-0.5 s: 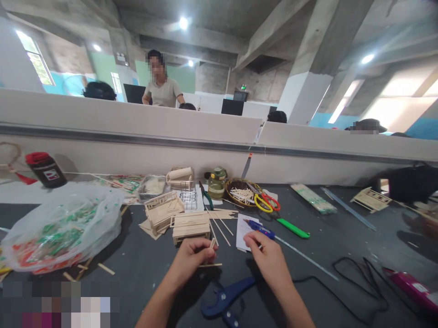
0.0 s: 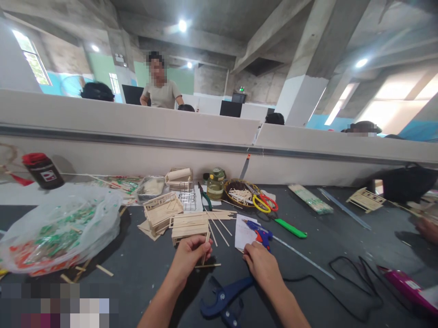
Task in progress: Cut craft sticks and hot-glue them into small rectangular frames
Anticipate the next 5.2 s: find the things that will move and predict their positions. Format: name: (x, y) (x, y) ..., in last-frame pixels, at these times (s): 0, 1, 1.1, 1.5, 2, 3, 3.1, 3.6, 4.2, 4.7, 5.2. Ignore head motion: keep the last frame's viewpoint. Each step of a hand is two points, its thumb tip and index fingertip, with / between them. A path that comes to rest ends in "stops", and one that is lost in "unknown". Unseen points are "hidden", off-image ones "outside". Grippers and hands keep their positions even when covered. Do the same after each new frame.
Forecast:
green utility knife: (289, 228) (289, 228) (289, 228) (289, 228) (289, 228) (291, 224) (276, 221) (224, 243) (236, 232) (229, 247) (230, 247)
bunch of short wooden sticks: (205, 248) (207, 245) (207, 245) (205, 242) (198, 240) (201, 246) (202, 245) (205, 250) (208, 253) stops
left hand: (214, 243)/(213, 245) (214, 245)/(214, 247) (214, 244)/(213, 246) (211, 241)/(212, 244) (204, 235)/(204, 235) (208, 239)/(208, 234) (207, 239)/(208, 232) (210, 242)/(210, 237) (213, 245)/(215, 241) (212, 245)/(213, 240) (214, 246)/(216, 243)
right hand: (248, 255)/(245, 255) (240, 248)/(239, 252) (241, 235)/(240, 240) (255, 191)/(253, 194) (208, 205)/(210, 201) (286, 227)/(285, 226) (272, 225)/(269, 221) (223, 246)/(220, 237) (235, 235)/(234, 227) (226, 250)/(223, 240) (227, 251)/(224, 240)

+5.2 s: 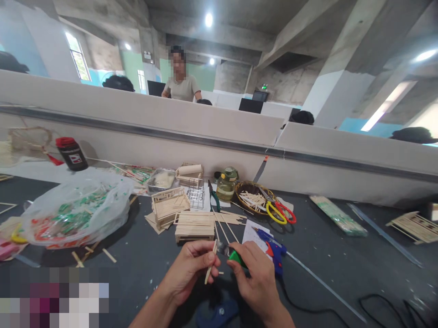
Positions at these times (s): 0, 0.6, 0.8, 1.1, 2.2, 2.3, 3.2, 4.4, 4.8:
green utility knife: (235, 258) (251, 247) (249, 251) (236, 258) (264, 244) (265, 246) (239, 259) (255, 248) (258, 248)
bunch of short wooden sticks: (211, 261) (213, 266) (212, 259) (211, 258) (214, 267) (211, 260) (210, 260) (214, 261) (207, 250)
left hand: (218, 254)/(220, 250) (221, 259)/(223, 256) (220, 255)/(219, 249) (219, 254)/(218, 247) (220, 258)/(221, 253) (220, 255)/(221, 250) (219, 254)/(220, 249) (219, 253)/(221, 249) (213, 242)/(214, 238)
right hand: (232, 262)/(229, 249) (243, 248)/(242, 239) (245, 253)/(242, 241) (235, 262)/(232, 248) (254, 244)/(253, 236) (258, 243)/(259, 234) (236, 257)/(233, 246) (247, 249)/(245, 239) (253, 245)/(255, 245)

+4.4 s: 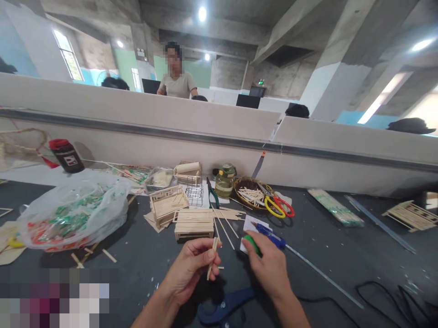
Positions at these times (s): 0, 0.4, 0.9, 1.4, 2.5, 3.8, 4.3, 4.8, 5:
green utility knife: (251, 243) (256, 242) (240, 243) hidden (228, 258) (260, 240) (225, 259) (226, 257) (227, 254)
bunch of short wooden sticks: (212, 258) (205, 247) (204, 244) (210, 254) (201, 242) (193, 237) (199, 239) stops
left hand: (217, 250)/(220, 246) (211, 239)/(212, 235) (212, 240)/(212, 239) (221, 263)/(218, 263) (211, 239)/(212, 242) (205, 236)/(203, 240) (209, 239)/(207, 242) stops
right hand: (246, 244)/(243, 235) (251, 241)/(254, 240) (237, 250)/(236, 250) (227, 259)/(223, 264) (229, 264)/(223, 243) (257, 240)/(257, 227) (225, 263)/(220, 243) (225, 262)/(220, 242) (237, 250)/(234, 235)

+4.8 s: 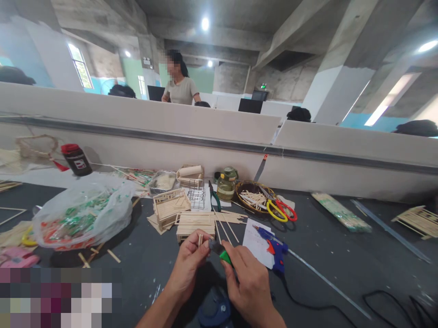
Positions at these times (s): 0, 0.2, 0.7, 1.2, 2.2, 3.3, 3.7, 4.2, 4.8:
green utility knife: (226, 257) (227, 255) (246, 245) (241, 250) (249, 277) stops
bunch of short wooden sticks: (201, 240) (201, 239) (193, 235) (201, 242) (213, 254) stops
left hand: (212, 242)/(209, 244) (210, 240)/(208, 244) (202, 233)/(204, 228) (198, 229)/(209, 244) (216, 263)/(218, 233) (218, 270)/(215, 232) (215, 263)/(216, 231) stops
right hand: (225, 262)/(221, 243) (238, 252)/(235, 237) (246, 243)/(248, 240) (235, 240)/(233, 236) (216, 255)/(211, 256) (214, 253)/(214, 257) (216, 252)/(212, 255) (216, 257)/(212, 259) (216, 257)/(211, 259)

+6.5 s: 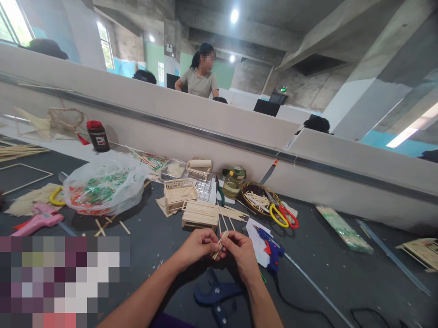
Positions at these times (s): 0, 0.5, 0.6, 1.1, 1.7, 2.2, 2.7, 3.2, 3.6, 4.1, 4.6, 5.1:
bunch of short wooden sticks: (220, 247) (207, 228) (205, 227) (200, 223) (202, 228) (208, 232) (210, 236) (212, 236) (211, 236) (210, 235) (207, 235) (211, 234)
thin wooden stick: (220, 225) (220, 225) (220, 225) (220, 225) (220, 225) (224, 223) (221, 231) (216, 229) (215, 230) (214, 233) (209, 236) (217, 227)
left hand: (223, 247)/(218, 247) (212, 226)/(213, 227) (210, 224)/(211, 224) (204, 217)/(205, 225) (206, 221)/(208, 220) (215, 230)/(216, 225) (213, 227)/(220, 228) (215, 229)/(221, 229) (217, 233)/(222, 230) (217, 232)/(221, 230) (212, 226)/(213, 230) (221, 235)/(221, 242)
right hand: (222, 238)/(220, 238) (241, 231)/(238, 231) (237, 234)/(233, 234) (231, 233)/(228, 235) (237, 226)/(237, 230) (229, 233)/(226, 235) (220, 234)/(219, 239) (216, 235)/(214, 241) (214, 237)/(212, 244) (213, 238)/(212, 245) (236, 226)/(232, 227) (230, 223)/(227, 230)

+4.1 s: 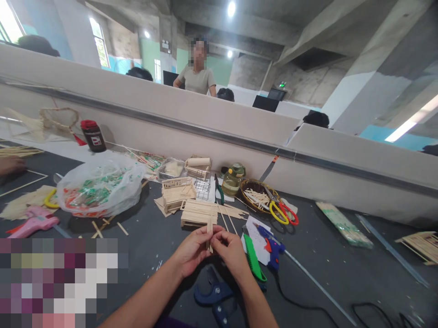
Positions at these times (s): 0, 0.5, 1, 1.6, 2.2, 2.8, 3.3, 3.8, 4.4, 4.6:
thin wooden stick: (233, 225) (233, 225) (233, 225) (228, 230) (227, 222) (225, 216) (221, 231) (221, 230) (223, 229) (231, 228)
left hand: (216, 232)/(220, 230) (211, 226)/(212, 229) (220, 234)/(220, 241) (215, 229)/(215, 238) (218, 232)/(218, 242) (215, 229)/(215, 236) (219, 237)/(222, 240) (221, 240)/(224, 242) (223, 242)/(227, 249) (223, 239)/(229, 246)
right hand: (212, 238)/(211, 245) (236, 225)/(232, 226) (230, 223)/(226, 229) (230, 218)/(230, 223) (224, 212)/(224, 213) (230, 223)/(228, 226) (222, 229)/(223, 225) (216, 233)/(218, 237) (220, 227)/(223, 237) (229, 222)/(230, 231)

